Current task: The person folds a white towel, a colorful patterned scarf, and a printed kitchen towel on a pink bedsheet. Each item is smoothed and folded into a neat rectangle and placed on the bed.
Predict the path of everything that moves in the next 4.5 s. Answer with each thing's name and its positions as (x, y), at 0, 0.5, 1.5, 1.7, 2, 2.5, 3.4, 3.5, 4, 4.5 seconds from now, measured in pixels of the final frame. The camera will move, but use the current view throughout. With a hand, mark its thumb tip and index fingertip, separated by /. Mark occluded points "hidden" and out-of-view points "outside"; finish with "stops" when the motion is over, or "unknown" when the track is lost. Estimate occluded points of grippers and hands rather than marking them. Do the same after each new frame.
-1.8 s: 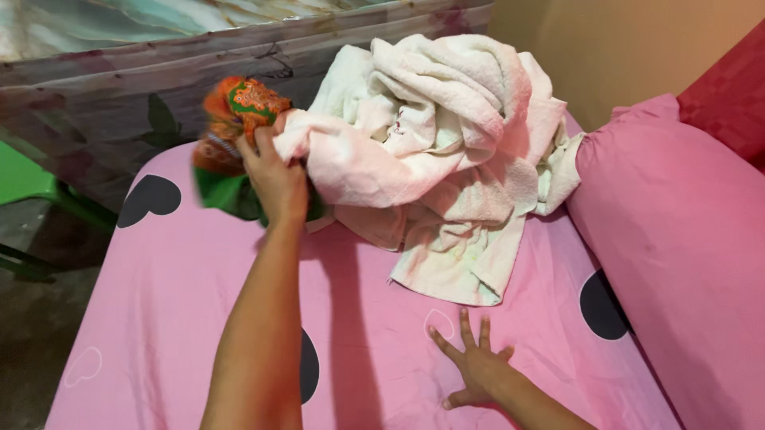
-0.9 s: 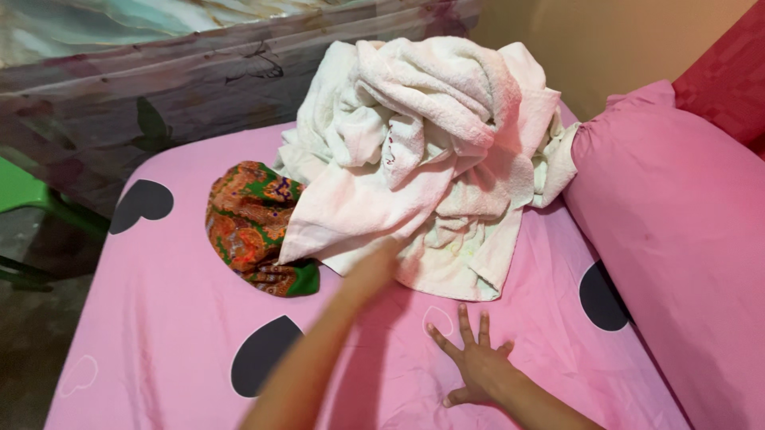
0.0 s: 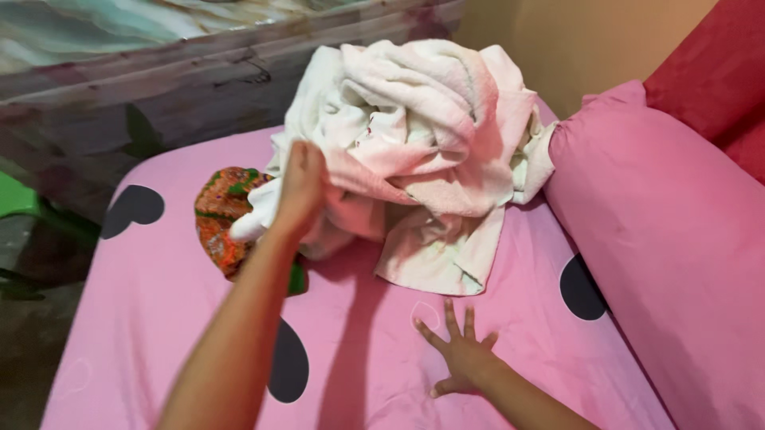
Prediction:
small white hand towel: (418, 236) (249, 352) (414, 417) (413, 409) outside outside outside outside outside outside
large pinkish-white towel: (382, 149) (375, 221) (368, 222) (365, 190) (367, 199) stops
left hand: (316, 141)/(323, 152) (110, 248)/(148, 249) (328, 285)/(299, 281) (290, 191)/(272, 173) (305, 237)/(271, 211) outside outside outside (178, 408)/(165, 397) outside
right hand: (438, 401)/(417, 320) (437, 396)/(425, 324) (418, 429)/(421, 417) (413, 419)/(421, 406) (419, 416)/(424, 409) (464, 386)/(463, 350) (554, 378)/(551, 361) (545, 370)/(546, 340) (528, 288)/(528, 287) (653, 278)/(655, 273)

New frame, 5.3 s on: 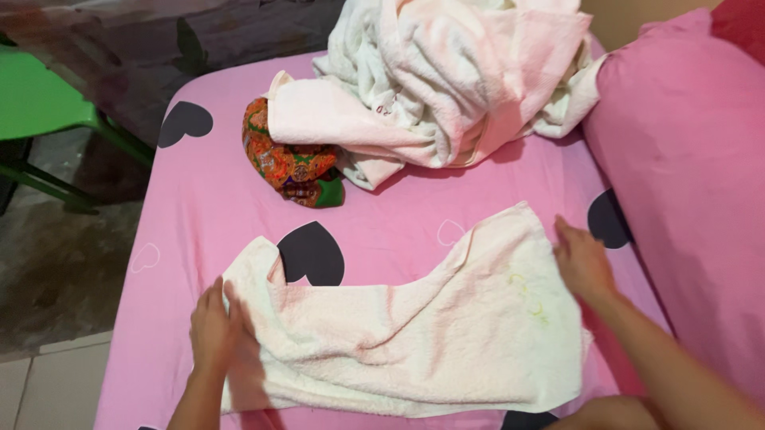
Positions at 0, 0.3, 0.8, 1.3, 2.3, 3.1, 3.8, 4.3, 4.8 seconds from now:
small white hand towel: (406, 334) (404, 345) (394, 297) (388, 291) (393, 305) (393, 305) (393, 305) (411, 292) (424, 291)
left hand: (235, 298)/(219, 281) (249, 282)/(238, 271) (223, 300)/(189, 290) (213, 377)/(199, 378) (299, 332)/(282, 302) (293, 263)/(276, 237) (301, 277)/(277, 252) (218, 383)/(178, 377) (285, 331)/(283, 321)
right hand: (552, 244)/(555, 216) (522, 240)/(537, 232) (554, 237)/(569, 210) (572, 315)/(588, 304) (468, 304)/(464, 274) (474, 238)/(473, 208) (456, 253)/(465, 218) (397, 376)/(391, 329) (395, 331)/(391, 302)

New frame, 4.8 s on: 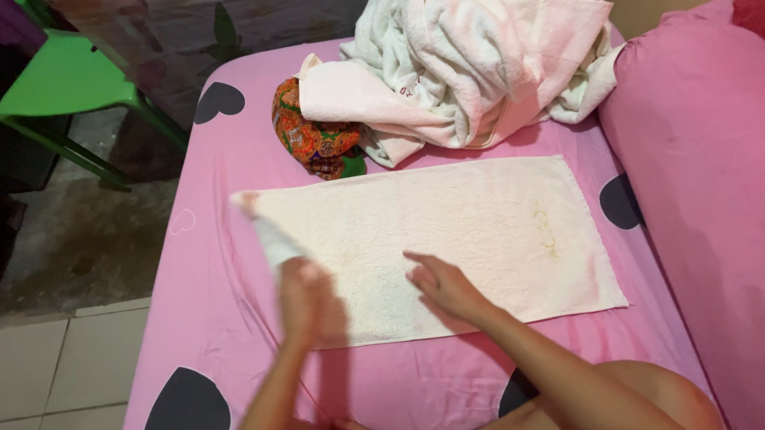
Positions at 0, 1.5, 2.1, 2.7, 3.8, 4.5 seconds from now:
small white hand towel: (436, 245) (460, 261) (460, 262) (460, 259) (472, 255) (456, 249)
left hand: (310, 272)/(308, 265) (354, 287)/(347, 270) (340, 190)/(338, 175) (334, 191)/(326, 180) (368, 353)/(352, 364) (466, 303)/(468, 283)
right hand: (408, 275)/(406, 254) (416, 191)/(419, 171) (424, 171)/(426, 172) (417, 172)/(420, 161) (332, 224)/(333, 193) (495, 205)/(495, 196)

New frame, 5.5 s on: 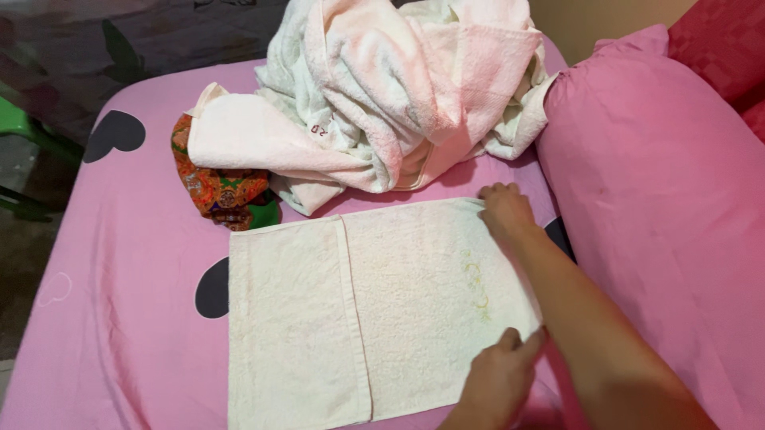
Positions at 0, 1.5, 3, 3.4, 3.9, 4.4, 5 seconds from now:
small white hand towel: (377, 311) (335, 316) stops
left hand: (525, 363)/(543, 337) (338, 407)/(326, 382) (309, 291)/(294, 262) (320, 385)/(304, 341) (317, 402)/(303, 357) (311, 283)/(313, 267) (321, 259)/(318, 229)
right hand: (483, 216)/(481, 197) (308, 232)/(312, 216) (385, 309)/(388, 271) (427, 405)/(410, 374) (432, 404)/(416, 384) (346, 331)/(346, 287) (339, 273)/(343, 232)

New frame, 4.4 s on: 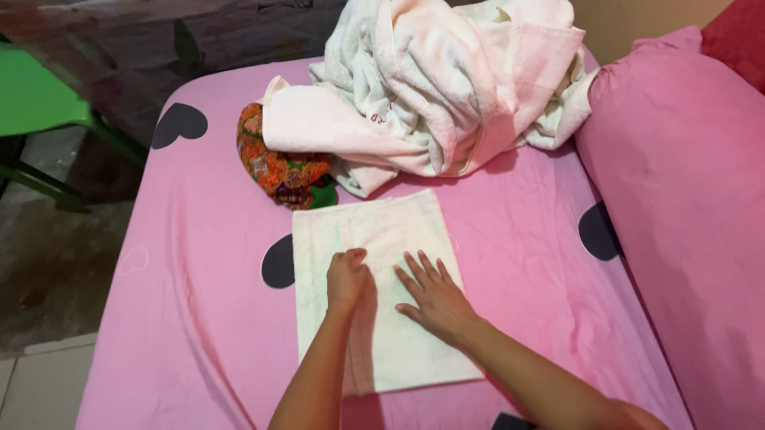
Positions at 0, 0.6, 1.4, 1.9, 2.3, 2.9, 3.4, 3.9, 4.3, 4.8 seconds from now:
small white hand towel: (382, 293) (382, 293) (382, 293) (382, 293) (388, 290) (395, 324) (387, 312) (381, 311) (390, 313) (390, 313)
left hand: (361, 266)/(362, 251) (375, 241)/(373, 213) (398, 343)/(392, 293) (361, 386)/(373, 350) (359, 369)/(375, 350) (325, 300)/(331, 287) (312, 289)/(298, 279) (307, 305)/(282, 288) (326, 339)/(297, 320) (313, 291)/(286, 266)
right hand: (398, 309)/(397, 268) (389, 256)/(394, 218) (401, 323)/(396, 284) (461, 371)/(424, 343) (449, 367)/(415, 339) (450, 280)/(447, 261) (441, 250)/(453, 255) (437, 259)/(453, 234) (361, 344)/(356, 303) (390, 312)/(383, 277)

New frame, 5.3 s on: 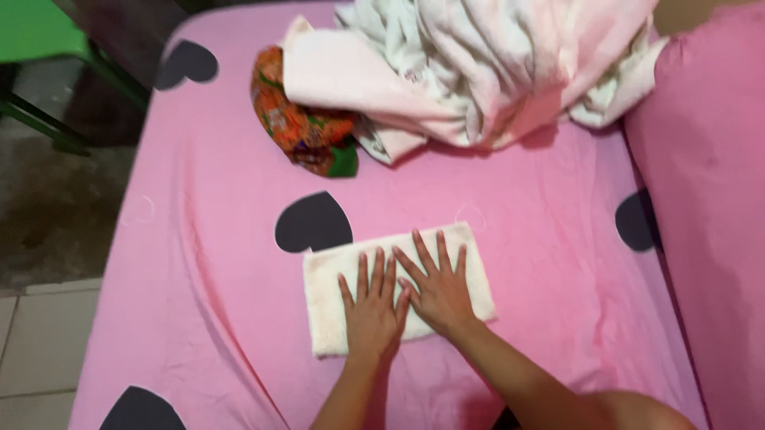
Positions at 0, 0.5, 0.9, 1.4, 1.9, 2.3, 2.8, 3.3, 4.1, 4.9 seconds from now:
small white hand towel: (398, 288) (398, 288) (392, 291) (396, 291) (475, 253) (569, 261) (534, 262) (524, 262) (541, 269) (541, 269)
left hand: (407, 289)/(390, 254) (364, 315)/(340, 282) (329, 324)/(297, 304) (320, 290)/(307, 296) (386, 231)/(374, 228) (549, 163)/(545, 125) (505, 274)/(473, 258) (497, 284)/(470, 258) (466, 299)/(471, 285) (323, 175)/(317, 171)
right hand: (402, 283)/(397, 249) (420, 292)/(420, 255) (444, 298)/(446, 261) (464, 278)/(479, 269) (555, 244)/(549, 235) (600, 377)/(612, 361) (553, 266)/(588, 234) (553, 261)/(578, 252) (481, 249)/(491, 216) (386, 293)/(385, 242)

